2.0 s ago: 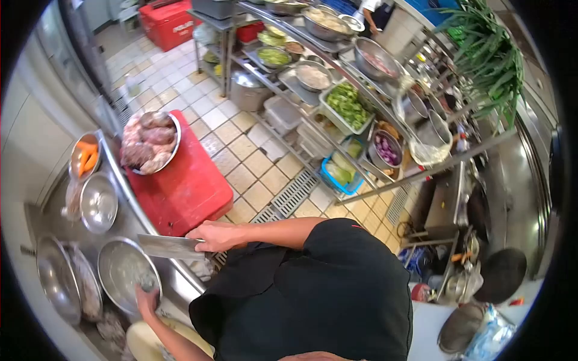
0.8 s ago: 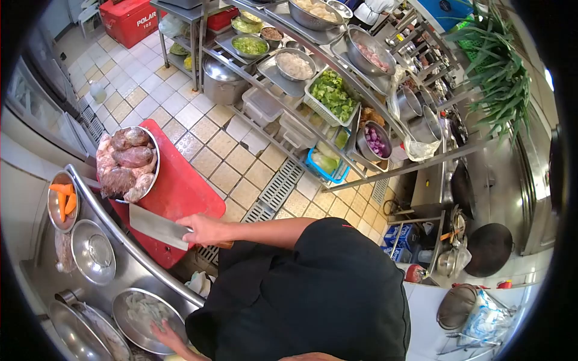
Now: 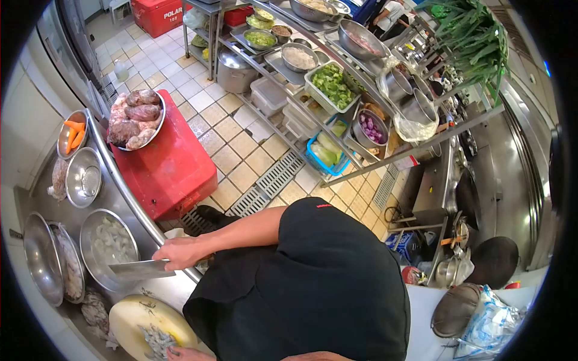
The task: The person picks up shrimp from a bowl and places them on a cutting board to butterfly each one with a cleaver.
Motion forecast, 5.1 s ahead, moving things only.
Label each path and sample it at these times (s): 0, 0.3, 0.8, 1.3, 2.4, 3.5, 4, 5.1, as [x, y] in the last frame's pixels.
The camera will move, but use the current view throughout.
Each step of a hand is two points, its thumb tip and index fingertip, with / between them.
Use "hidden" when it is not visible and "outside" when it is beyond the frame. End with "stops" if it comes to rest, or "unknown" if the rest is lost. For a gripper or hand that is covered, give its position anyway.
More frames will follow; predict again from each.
cleaver with wooden handle: [147, 269] [155, 277] [158, 275] [158, 281] [164, 302] [165, 292] [160, 294] [158, 298]
raw gray shrimp: hidden hidden hidden hidden hidden [144, 321] [152, 308] [156, 309]
left hand: [169, 346]/[168, 350] [169, 345]/[167, 348] [168, 343]/[166, 345] [168, 338]/[167, 340] [171, 330]/[165, 331] [145, 323]/[139, 322] [157, 311]/[155, 311] [160, 313]/[156, 311]
right hand: [169, 270]/[158, 262] [177, 275]/[168, 269] [178, 274]/[169, 267] [181, 279]/[172, 275] [177, 293]/[166, 288] [181, 287]/[172, 276] [175, 290]/[170, 287] [171, 292]/[170, 292]

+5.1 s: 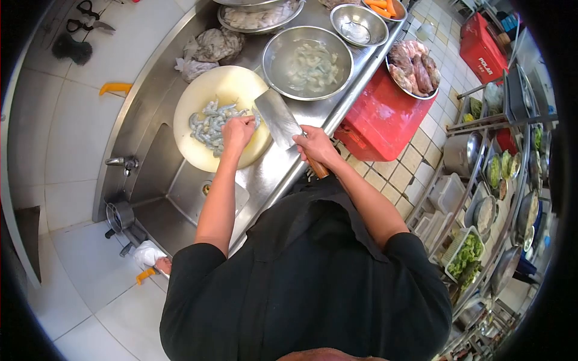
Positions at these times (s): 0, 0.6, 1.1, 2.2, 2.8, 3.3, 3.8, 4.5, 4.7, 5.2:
cleaver with wooden handle: [282, 123] [286, 137] [291, 143] [289, 140] [293, 139] [295, 134] [284, 128] [283, 135] [287, 145] [285, 139]
left hand: [253, 123]/[252, 118] [254, 123]/[252, 119] [254, 124]/[252, 122] [258, 124]/[253, 125] [253, 92]/[249, 89] [249, 117]/[243, 117] [249, 122]/[250, 117] [252, 122]/[251, 118] stops
right hand: [294, 138]/[291, 136] [302, 154]/[298, 153] [308, 162]/[304, 158] [306, 157]/[304, 151] [310, 156]/[306, 146] [312, 156]/[311, 146] [298, 145]/[294, 142] [298, 154]/[296, 153] [304, 161]/[301, 159] [302, 156]/[301, 149]

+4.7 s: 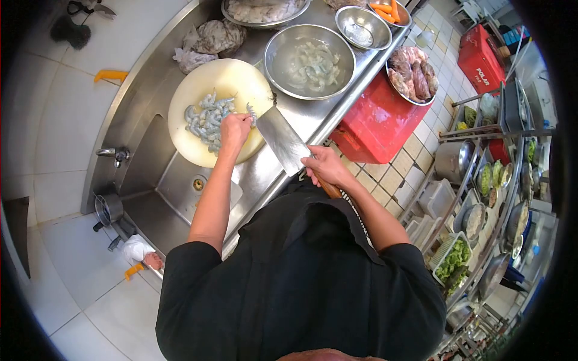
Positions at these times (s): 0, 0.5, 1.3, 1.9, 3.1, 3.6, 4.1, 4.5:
cleaver with wooden handle: [285, 143] [284, 137] [286, 136] [273, 144] [279, 121] [283, 131] [289, 150] [290, 142]
raw gray shrimp: [252, 115] [252, 117] [240, 109] hidden hidden hidden hidden hidden
left hand: [251, 119]/[248, 115] [250, 119]/[248, 118] [245, 120]/[239, 119] [219, 102]/[215, 101] [251, 121]/[251, 118] [252, 121]/[250, 118] [252, 124]/[249, 123] [252, 123]/[249, 124]
right hand: [303, 160]/[299, 158] [301, 155]/[299, 149] [303, 156]/[301, 147] [292, 161]/[291, 147] [291, 137]/[288, 136] [297, 149]/[294, 149] [309, 166]/[306, 167] [307, 159]/[304, 153]

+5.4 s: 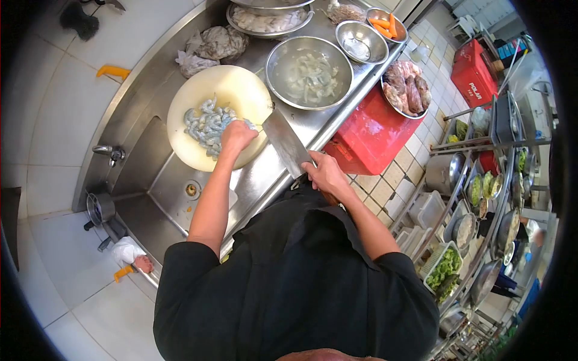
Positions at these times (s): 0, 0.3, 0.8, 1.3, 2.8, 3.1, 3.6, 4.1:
cleaver with wooden handle: [288, 146] [289, 148] [279, 147] [286, 137] [288, 146] [285, 147] [288, 147] [276, 152]
raw gray shrimp: [247, 124] [271, 101] hidden hidden hidden hidden hidden hidden
raw gray shrimp: hidden hidden hidden [253, 125] [253, 129] [250, 126] [278, 104] hidden
left hand: [253, 135]/[246, 136] [273, 114]/[266, 104] [226, 106]/[225, 103] [251, 132]/[250, 129] [249, 131]/[247, 130] [254, 133]/[249, 135] [275, 120]/[271, 114] [242, 109]/[236, 106]

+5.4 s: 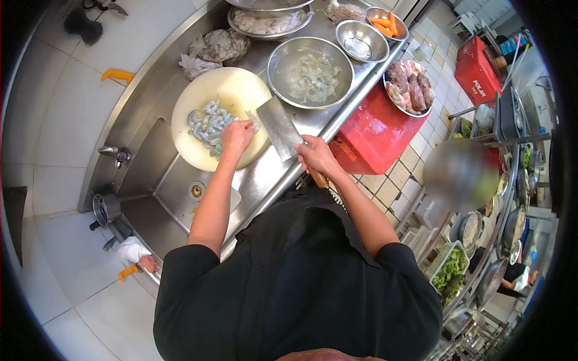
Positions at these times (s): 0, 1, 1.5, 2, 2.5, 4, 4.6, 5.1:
cleaver with wooden handle: [282, 132] [286, 153] [285, 149] [289, 146] [293, 146] [282, 136] [288, 153] [290, 155]
left hand: [252, 128]/[251, 121] [253, 128]/[250, 125] [252, 130]/[249, 127] [258, 135]/[252, 136] [274, 120]/[265, 106] [255, 133]/[255, 130] [256, 134]/[254, 132] [255, 135]/[253, 136]
right hand: [296, 146]/[293, 146] [304, 169]/[301, 170] [303, 165]/[299, 161] [305, 163]/[303, 156] [309, 165]/[305, 159] [296, 151]/[293, 152] [306, 169]/[303, 171] [309, 172]/[305, 171]

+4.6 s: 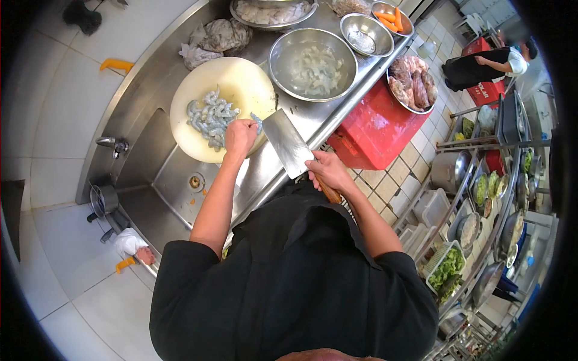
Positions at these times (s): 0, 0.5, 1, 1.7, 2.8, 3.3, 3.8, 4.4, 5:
cleaver with wooden handle: [289, 145] [290, 148] [291, 145] [295, 142] [283, 130] [276, 126] [284, 145] [287, 140] [288, 139]
left hand: [256, 125]/[254, 123] [255, 126]/[253, 128] [259, 126]/[254, 129] [273, 118]/[268, 105] [249, 121]/[250, 119] [249, 121]/[249, 116] [250, 123]/[248, 120] [249, 124]/[248, 121] [247, 130]/[241, 130]
right hand: [307, 163]/[303, 164] [309, 165]/[305, 164] [310, 163]/[307, 157] [312, 162]/[308, 155] [298, 147]/[296, 145] [289, 142]/[287, 142] [302, 162]/[299, 163] [303, 158]/[303, 153] [307, 156]/[305, 150]

